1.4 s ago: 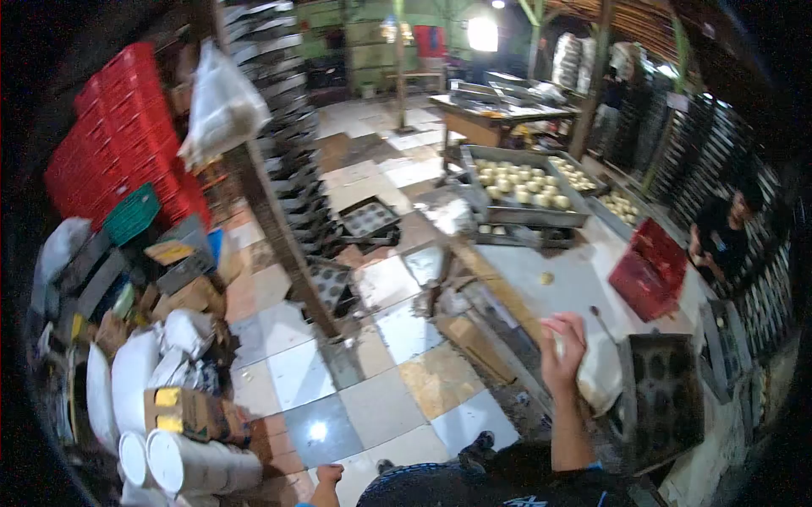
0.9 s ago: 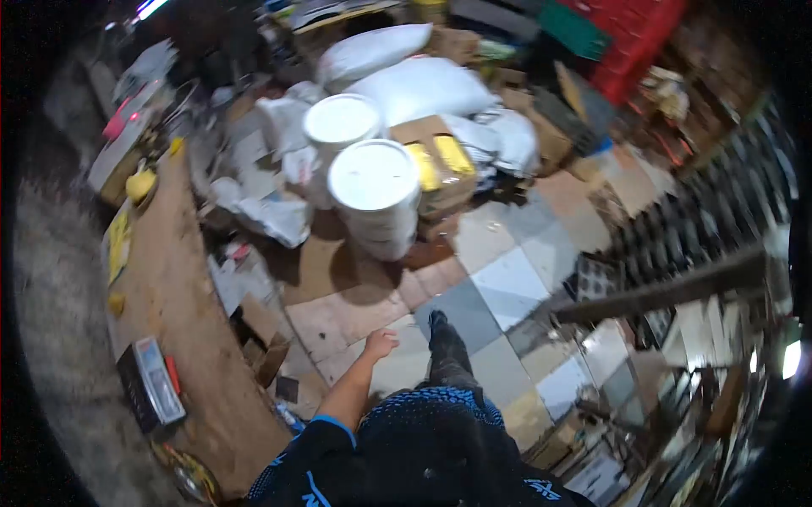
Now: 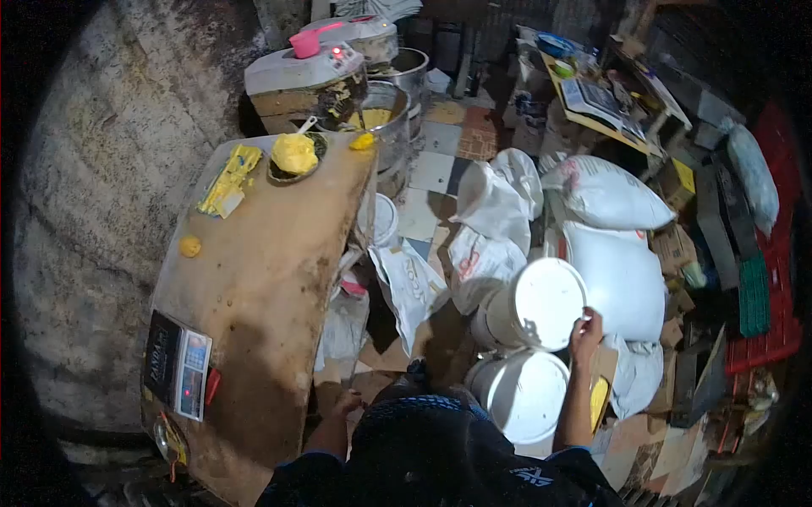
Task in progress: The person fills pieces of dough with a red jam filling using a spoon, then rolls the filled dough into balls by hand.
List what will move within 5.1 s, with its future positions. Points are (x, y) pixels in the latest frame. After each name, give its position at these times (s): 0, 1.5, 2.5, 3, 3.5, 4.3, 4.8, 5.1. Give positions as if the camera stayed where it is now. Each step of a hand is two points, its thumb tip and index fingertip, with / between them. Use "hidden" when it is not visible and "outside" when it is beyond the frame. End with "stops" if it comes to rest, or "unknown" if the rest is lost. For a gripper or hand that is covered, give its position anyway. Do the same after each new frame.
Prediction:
pink plastic water scoop: (306, 44) (306, 44) (308, 41) (321, 28) (365, 20) (407, 45) (406, 50) (406, 52)
left hand: (364, 397)/(365, 395) (398, 200)/(402, 207) (464, 151)/(469, 152) (474, 157)/(474, 162) (470, 149)/(471, 147) (445, 121)/(445, 123) (448, 116)/(449, 118) (450, 110)/(450, 114)
right hand: (584, 321)/(588, 308) (395, 14)/(392, 12) (312, 32)/(311, 36) (333, 20)/(332, 25) (374, 10)/(375, 16) (416, 35)/(416, 39) (417, 40)/(415, 43) (419, 44)/(415, 44)

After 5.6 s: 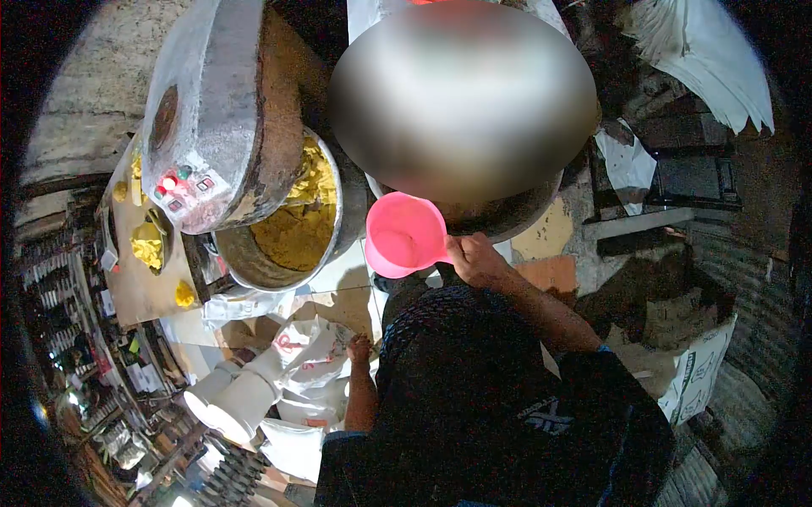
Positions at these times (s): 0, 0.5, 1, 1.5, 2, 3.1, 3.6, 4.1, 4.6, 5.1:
pink plastic water scoop: (406, 234) (403, 237) (400, 241) (397, 242) (394, 243) (388, 240) (385, 239) (362, 237) (166, 172) (141, 117)
left hand: (358, 334)/(360, 329) (359, 333)/(357, 330) (355, 337)/(359, 330) (359, 335)/(359, 329) (363, 335)/(361, 329) (363, 332)/(362, 326) (358, 329)/(360, 328) (363, 347)/(365, 344) (367, 366)/(365, 361) (305, 400)/(311, 399)
right hand: (447, 245)/(447, 248) (446, 246)/(445, 247) (441, 242)/(446, 255) (440, 247)/(440, 248) (438, 251)/(438, 248) (434, 250)/(437, 249) (429, 248)/(432, 246) (399, 234)/(409, 241) (165, 169)/(199, 174) (141, 97)/(151, 106)

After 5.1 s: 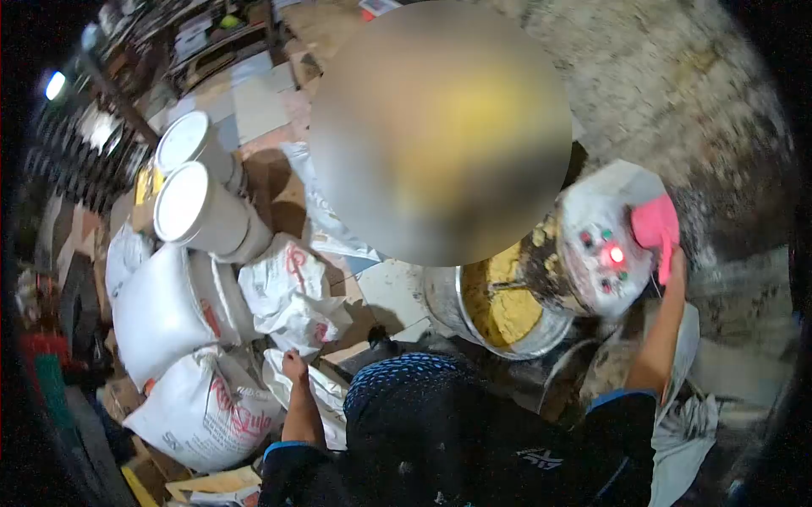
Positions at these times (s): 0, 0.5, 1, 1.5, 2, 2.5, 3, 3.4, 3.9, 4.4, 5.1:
pink plastic water scoop: (655, 223) (648, 203) hidden hidden hidden hidden hidden hidden hidden hidden hidden
pale dough ball: hidden hidden hidden hidden hidden hidden (153, 19) (153, 19) (157, 9) outside outside
left hand: (295, 349)/(296, 352) (281, 287)/(278, 289) (254, 162)/(251, 165) (192, 98)/(193, 103) (203, 76)/(199, 82) (194, 79)/(194, 82) (196, 36)/(192, 42) outside (162, 6)/(160, 7) outside outside
right hand: (672, 240)/(663, 246) (659, 189)/(656, 191) (422, 7)/outside outside outside outside outside outside outside outside outside

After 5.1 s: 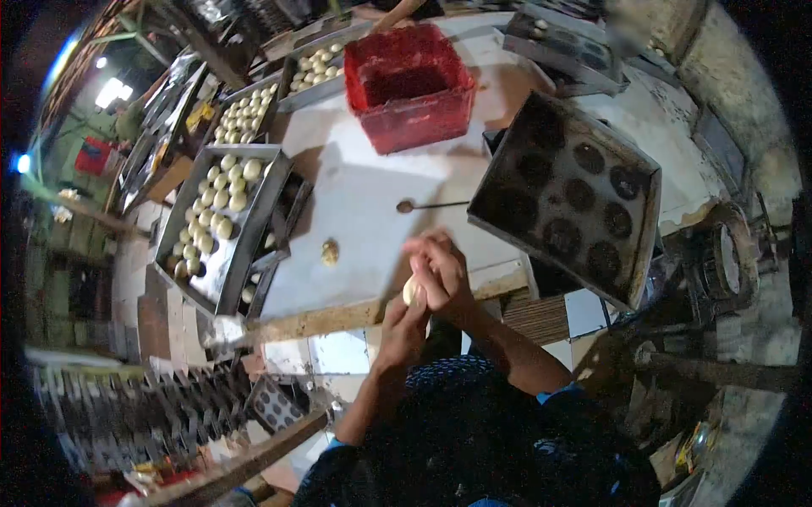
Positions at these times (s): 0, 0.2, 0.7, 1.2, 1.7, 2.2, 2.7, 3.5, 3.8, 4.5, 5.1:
metal spoon: (431, 205) (431, 205) (431, 205) (422, 215) (398, 87) (405, 118) (413, 131) (404, 197) (414, 200) stops
pale dough ball: (414, 292) (382, 262) (372, 207) (361, 196) (339, 203) (330, 209) (338, 152) (361, 192) (396, 210) (358, 325) (322, 272)
left hand: (407, 284)/(423, 275) (366, 252)/(389, 248) (359, 202)/(371, 201) (349, 185)/(359, 182) (326, 197)/(339, 199) (318, 208)/(329, 210) (317, 142)/(337, 140) (339, 186)/(349, 174) (421, 230)/(379, 201) (382, 329)/(349, 301) (326, 281)/(290, 239)
right hand: (424, 253)/(417, 247) (436, 248)/(440, 244) (502, 232)/(515, 235) (436, 207)/(435, 198) (399, 79)/(395, 78) (393, 104)/(394, 107) (395, 99)/(393, 105) (384, 183)/(383, 178) (406, 213)/(408, 201) (371, 347)/(363, 315) (335, 286)/(321, 261)

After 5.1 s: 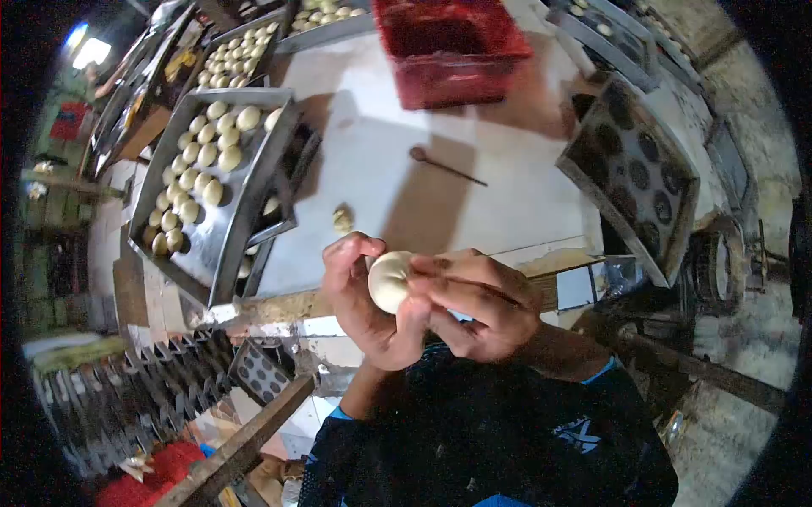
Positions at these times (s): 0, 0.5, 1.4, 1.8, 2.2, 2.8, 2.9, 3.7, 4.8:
metal spoon: (445, 166) (445, 166) (445, 166) (445, 166) (445, 166) (445, 166) (445, 166) (430, 41) (428, 134)
pale dough ball: (395, 281) (580, 240) (592, 183) (596, 162) stops
pale dough ball: (213, 191) (213, 191) (211, 193) (265, 181) (564, 280) (499, 251) (475, 238) (366, 134) (391, 114)
left hand: (436, 315)/(355, 239) (584, 229)/(581, 226) (219, 192)/(209, 201) (265, 198)/(238, 181) (565, 297)/(561, 259) (491, 245)/(497, 237) (461, 234)/(473, 228) (351, 131)/(365, 131) (373, 119)/(392, 115)
right hand: (430, 310)/(425, 284) (624, 226)/(618, 208) (541, 148)/(538, 130) (390, 219)/(385, 203) (589, 302)/(590, 258) (519, 214)/(507, 202) (490, 199)/(476, 193) (444, 43)/(443, 45) (459, 142)/(432, 121)

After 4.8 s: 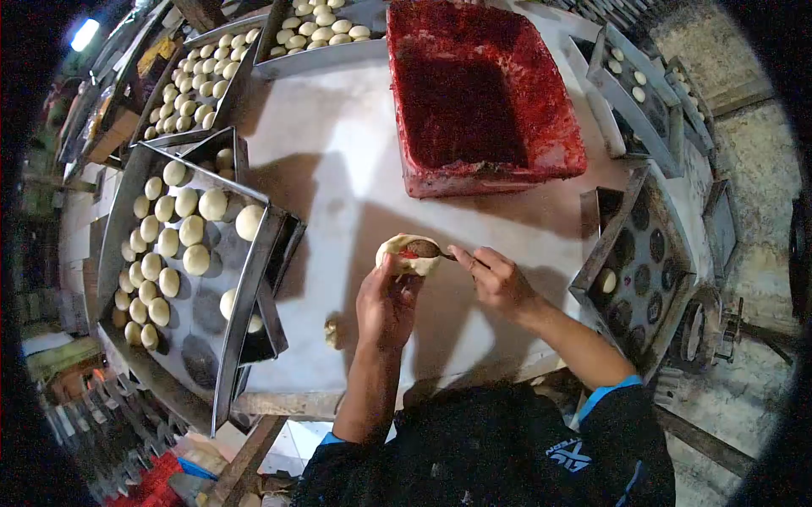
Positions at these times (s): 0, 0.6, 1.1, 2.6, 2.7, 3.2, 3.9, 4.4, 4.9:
metal spoon: (443, 255) (454, 266) (461, 273) stops
pale dough ball: (407, 255) (451, 322) (531, 485) (583, 363) (610, 353) (631, 245) stops
pale dough ball: (230, 304) hidden hidden hidden hidden hidden (217, 321) (549, 444) (535, 403)
left hand: (383, 257)/(405, 241) (454, 351)/(438, 314) (544, 503)/(546, 479) (591, 364)/(587, 354) (617, 370)/(614, 353) (532, 370)/(525, 359) (221, 338)/(207, 339) (565, 471)/(565, 450) (561, 429)/(560, 413)
right hand: (479, 276)/(454, 254) (495, 336)/(487, 324) (571, 488)/(578, 482) (620, 402)/(624, 389) (642, 369)/(639, 359) (632, 261)/(640, 235) (485, 425)/(482, 414) (565, 487)/(584, 472) (573, 408)/(567, 397)

